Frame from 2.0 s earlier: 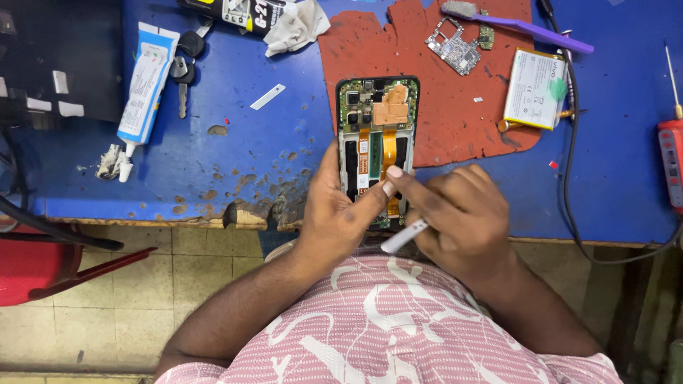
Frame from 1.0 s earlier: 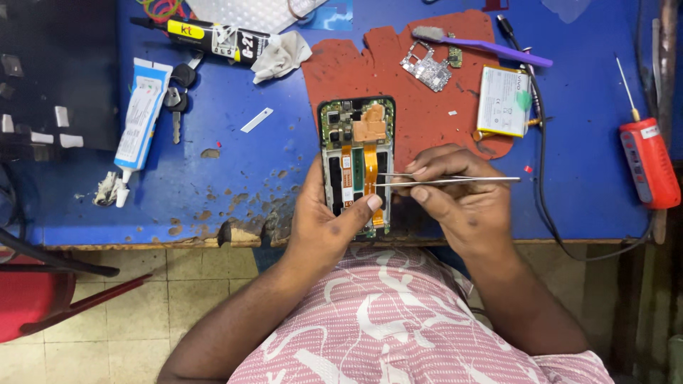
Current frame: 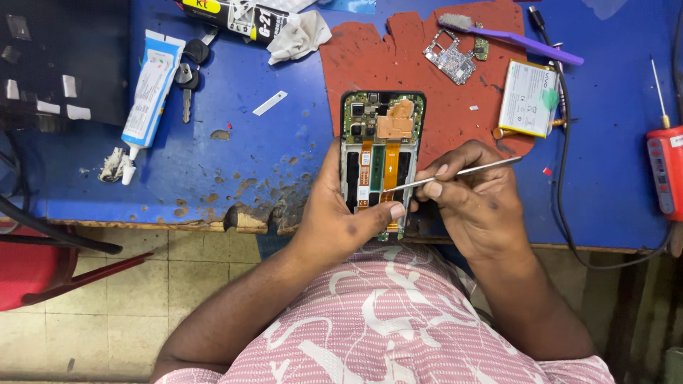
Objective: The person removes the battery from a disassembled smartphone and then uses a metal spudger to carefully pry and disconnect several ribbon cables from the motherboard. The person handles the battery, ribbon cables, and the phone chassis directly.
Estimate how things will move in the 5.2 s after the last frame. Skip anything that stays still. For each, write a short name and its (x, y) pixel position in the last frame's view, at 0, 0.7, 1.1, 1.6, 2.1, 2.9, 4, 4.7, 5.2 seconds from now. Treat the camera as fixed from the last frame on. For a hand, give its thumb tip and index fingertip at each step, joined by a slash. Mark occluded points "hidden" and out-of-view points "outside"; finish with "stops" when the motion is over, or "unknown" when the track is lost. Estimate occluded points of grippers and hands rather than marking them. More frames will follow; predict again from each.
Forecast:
opened smartphone chassis: (381, 162) (373, 159) (367, 153) (360, 167) (379, 162) (417, 82) (428, 92) (424, 92) (419, 94)
metal tweezers: (451, 175) (445, 171) (443, 157) (435, 161) (455, 155) (532, 105) (535, 120) (525, 125) (522, 131)
orange ribbon cable: (391, 181) (384, 179) (380, 168) (373, 175) (391, 174) (431, 104) (438, 120) (432, 121) (428, 119)
left hand: (402, 205)/(380, 146) (367, 178)/(372, 139) (389, 192)/(368, 124) (383, 202)/(363, 136) (406, 201)/(384, 132) (439, 132)/(433, 47) (434, 153)/(434, 55) (430, 145)/(428, 63) (427, 140)/(420, 62)
right hand: (434, 186)/(447, 174) (429, 186)/(436, 175) (422, 170)/(429, 159) (418, 175)/(424, 164) (437, 169)/(447, 157) (492, 116)/(517, 107) (500, 134)/(517, 129) (489, 135)/(504, 132) (481, 137)/(499, 138)

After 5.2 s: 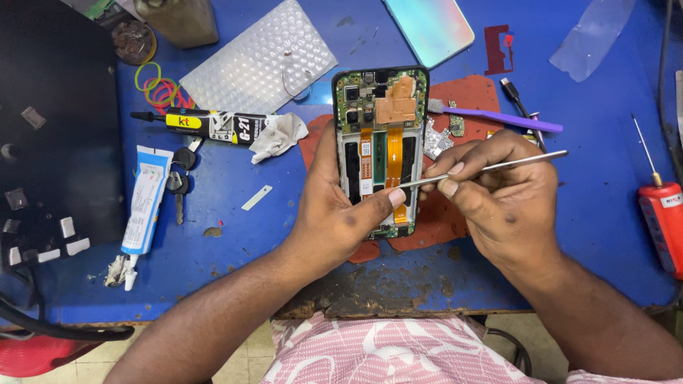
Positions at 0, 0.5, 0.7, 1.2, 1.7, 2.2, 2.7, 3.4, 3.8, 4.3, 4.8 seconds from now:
opened smartphone chassis: (381, 151) (380, 151) (381, 153) (382, 157) (379, 159) (372, 158) (357, 163) (361, 170) (371, 178) (372, 188) (374, 188)
metal tweezers: (482, 170) (489, 163) (526, 159) (429, 246) (418, 241) (411, 232) (408, 229) (426, 226) (463, 196) (457, 194) (458, 192)
orange ribbon cable: (394, 173) (393, 172) (394, 173) (396, 168) (391, 166) (386, 156) (375, 153) (381, 184) (386, 200) (386, 210) (387, 212)
left hand: (397, 192)/(376, 125) (401, 189)/(376, 122) (402, 190)/(382, 125) (391, 183)/(383, 137) (390, 182)/(381, 137) (391, 180)/(377, 134) (385, 176)/(381, 146) (389, 175)/(377, 146) (397, 173)/(388, 158) (397, 180)/(392, 168) (398, 180)/(389, 156)
right hand: (448, 181)/(464, 179) (458, 176)/(473, 166) (491, 172)/(495, 166) (410, 211)/(394, 176) (407, 205)/(392, 169) (408, 194)/(394, 151) (405, 196)/(395, 144) (418, 186)/(404, 155) (422, 163)/(425, 140) (416, 169)/(427, 146) (412, 170)/(423, 146)

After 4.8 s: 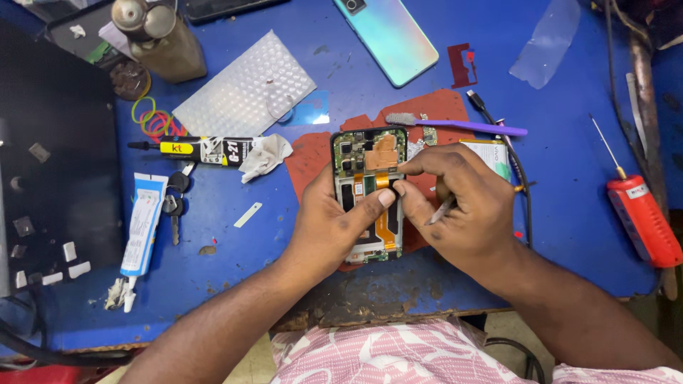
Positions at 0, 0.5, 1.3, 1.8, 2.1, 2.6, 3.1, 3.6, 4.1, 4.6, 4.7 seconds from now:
opened smartphone chassis: (369, 193) (368, 198) (357, 176) (305, 187) (326, 227) (349, 244) (354, 220) stops
metal tweezers: (443, 208) (441, 213) hidden hidden (403, 181) (410, 208) (417, 237) (424, 267) (417, 272) stops
orange ribbon cable: (382, 215) (382, 218) (377, 182) (317, 179) (338, 217) (369, 234) (384, 231) stops
left hand: (387, 194)/(379, 169) (384, 198)/(378, 175) (345, 164)/(349, 139) (270, 170)/(258, 133) (293, 218)/(292, 187) (339, 268)/(329, 221) (334, 252)/(348, 233) (349, 251)/(359, 220) stops
right hand: (400, 185)/(409, 164) (397, 189)/(408, 168) (397, 189)/(393, 152) (431, 158)/(426, 142) (403, 189)/(402, 165) (433, 154)/(433, 152) (541, 148)/(517, 166) (406, 233)/(401, 222) (401, 238)/(395, 223) stops

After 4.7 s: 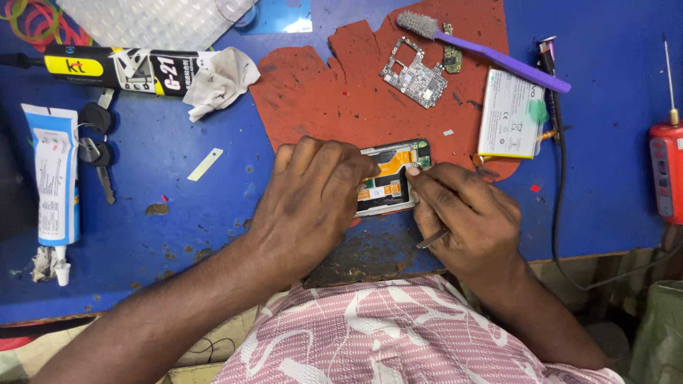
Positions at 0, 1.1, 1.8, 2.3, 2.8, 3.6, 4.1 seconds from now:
metal tweezers: (433, 237) (434, 232) hidden hidden hidden (455, 142) (477, 143)
orange ribbon cable: (390, 166) (392, 166) (356, 149) (354, 143) (344, 167) (326, 85) (363, 106)
orange ribbon cable: hidden hidden hidden hidden hidden (359, 172) (376, 159)
left hand: (352, 204)/(371, 166) (362, 193)/(386, 162) (343, 180)/(358, 128) (333, 170)/(335, 88) (339, 186)/(346, 109) (324, 125)/(320, 111) (355, 143)/(355, 133)
right hand: (417, 189)/(413, 169) (418, 187)/(416, 173) (438, 180)/(440, 165) (436, 179)/(437, 165) (373, 153)/(371, 138) (376, 155)/(374, 126) (396, 145)/(398, 112)

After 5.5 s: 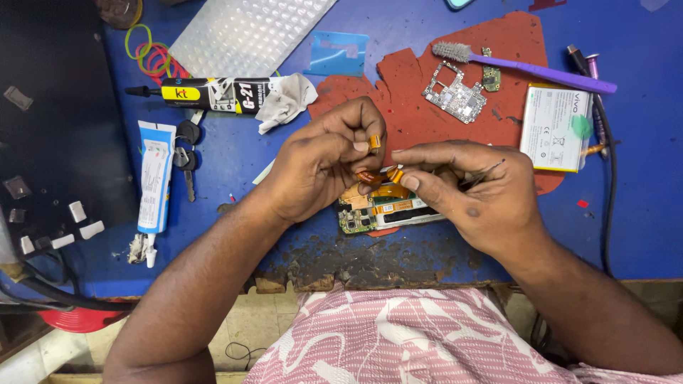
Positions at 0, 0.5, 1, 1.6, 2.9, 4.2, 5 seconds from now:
metal tweezers: (482, 171) (491, 168) (497, 167) (504, 166) (488, 174) (478, 177) (475, 177)
orange ribbon cable: (370, 173) (373, 171) (383, 159) (388, 166) (310, 118) stops
orange ribbon cable: (395, 189) (406, 186) (409, 184) (413, 176) (407, 186) stops
left hand: (357, 146)/(369, 144) (385, 193)/(377, 157) (398, 175)/(393, 162) (405, 183)/(394, 161) (393, 169)/(395, 167) (394, 172)/(394, 170) (388, 178)/(392, 174)
right hand: (412, 180)/(405, 156) (418, 172)/(413, 149) (422, 169)/(424, 145) (425, 164)/(431, 145) (422, 171)/(444, 161) (416, 170)/(414, 150) (413, 173)/(411, 153)

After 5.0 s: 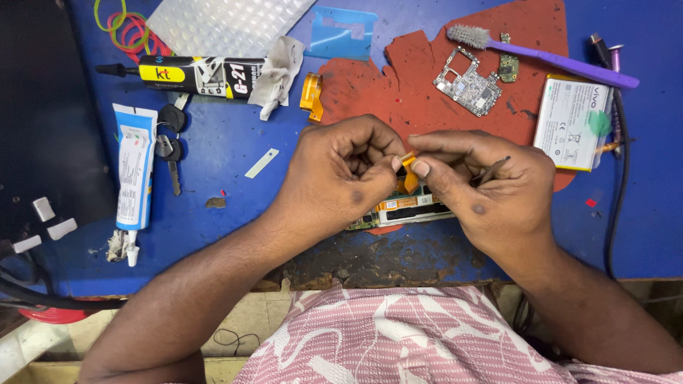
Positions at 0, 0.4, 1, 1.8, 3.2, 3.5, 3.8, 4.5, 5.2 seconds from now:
metal tweezers: (490, 171) (490, 169) (500, 163) (632, 196) (519, 241) stops
orange ribbon cable: (411, 179) (410, 178) (410, 160) (409, 172) (425, 191) (425, 190) (429, 191) stops
left hand: (392, 168)/(397, 164) (391, 168)/(396, 164) (413, 178)/(398, 163) (408, 182)/(412, 164) (424, 203)/(422, 168) (426, 203)/(424, 166) (423, 202)/(427, 164) stops
right hand: (421, 164)/(419, 141) (420, 166)/(420, 143) (425, 161)/(429, 142) outside/(628, 170) (458, 220)/(485, 218) (458, 215)/(479, 209) (462, 221)/(481, 209) (459, 216)/(477, 214) (455, 214)/(477, 215)

